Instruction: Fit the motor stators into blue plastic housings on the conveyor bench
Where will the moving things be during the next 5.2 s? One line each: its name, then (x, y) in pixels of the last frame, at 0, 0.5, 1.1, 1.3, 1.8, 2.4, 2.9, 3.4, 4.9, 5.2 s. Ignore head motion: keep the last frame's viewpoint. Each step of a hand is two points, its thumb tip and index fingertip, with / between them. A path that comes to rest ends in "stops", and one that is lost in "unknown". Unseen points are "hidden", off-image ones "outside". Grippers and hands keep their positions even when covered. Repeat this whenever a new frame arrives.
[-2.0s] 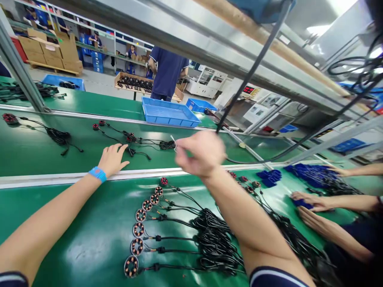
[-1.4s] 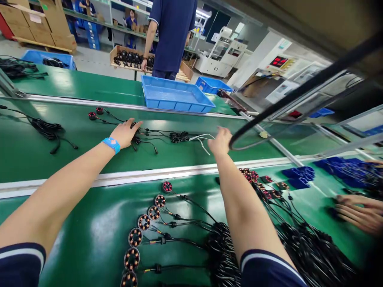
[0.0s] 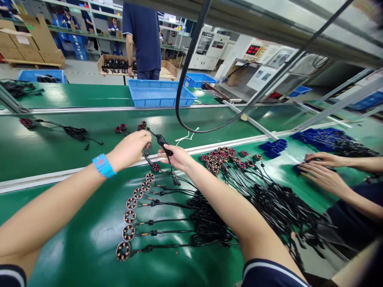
bunch of stators with black cables: (162, 143) (167, 162) (188, 164) (191, 166) (196, 166) (186, 173) (137, 174) (133, 164) (147, 177) (151, 179)
stator pair with coiled black cables: (144, 149) (160, 158) hidden hidden hidden hidden hidden hidden hidden hidden
left hand: (139, 150)/(147, 150) (155, 160)/(166, 151) (157, 140)/(157, 128) (166, 141)/(167, 132) (175, 140)/(174, 135) (145, 146)/(147, 138) (76, 196)/(75, 183) (171, 188)/(166, 169) (72, 218)/(81, 210) (79, 205)/(83, 190)
right hand: (164, 146)/(161, 147) (163, 154)/(165, 154) (191, 171)/(186, 166) (200, 172)/(198, 171) (208, 173)/(202, 172) (203, 183)/(192, 173) (153, 179)/(139, 168) (146, 162)/(136, 155) (159, 179)/(157, 173) (156, 161)/(157, 153)

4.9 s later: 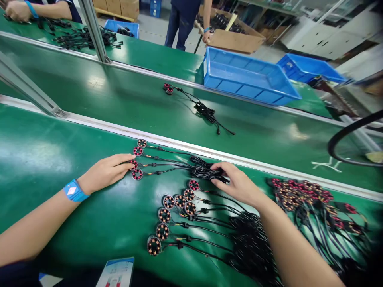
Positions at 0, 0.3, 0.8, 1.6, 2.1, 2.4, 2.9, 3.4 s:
stator pair with coiled black cables: (201, 108) (201, 108) (211, 109) (248, 125) (267, 155) (269, 158) (205, 147) (207, 152)
left hand: (127, 171)/(134, 168) (135, 164)/(140, 152) (138, 145)/(139, 134) (182, 129)/(182, 116) (213, 123)/(213, 115) (210, 126)/(212, 119) (148, 142)/(145, 132) (163, 140)/(158, 117)
right hand: (214, 179)/(212, 171) (217, 158)/(218, 148) (215, 121)/(221, 107) (234, 136)/(238, 121) (263, 167)/(267, 153) (267, 173)/(271, 158) (217, 157)/(216, 148) (290, 155)/(295, 145)

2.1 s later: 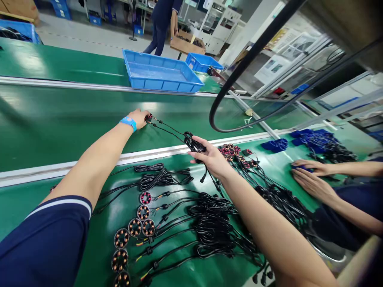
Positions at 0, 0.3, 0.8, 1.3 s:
stator pair with coiled black cables: (190, 141) (193, 143) (141, 154) (120, 174)
left hand: (149, 124)/(147, 116) (147, 128)/(147, 120) (75, 175)/(66, 164) (68, 178)/(61, 146)
right hand: (190, 153)/(192, 138) (195, 155)/(196, 140) (156, 158)/(156, 148) (179, 152)/(176, 143)

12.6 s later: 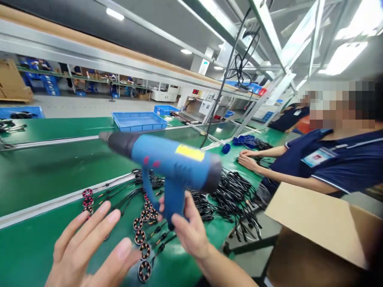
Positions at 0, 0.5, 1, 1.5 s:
blue heat gun: (169, 163) (151, 43) hidden hidden
left hand: (128, 243)/(129, 244) (111, 245)/(113, 260) (126, 248)/(131, 249) outside/(144, 281)
right hand: (174, 218)/(173, 199) (180, 16)/(162, 22) (158, 126)/(154, 118) (157, 271)/(150, 257)

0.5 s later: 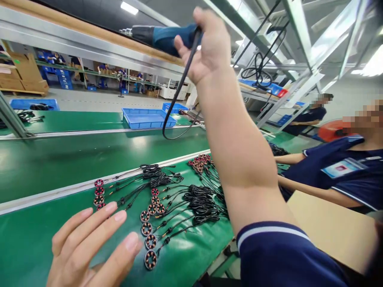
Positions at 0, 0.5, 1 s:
left hand: (127, 232)/(131, 245) (139, 237)/(145, 238) (151, 279)/(150, 270)
right hand: (204, 10)/(184, 17) (173, 124)/(170, 116) (163, 263)/(157, 249)

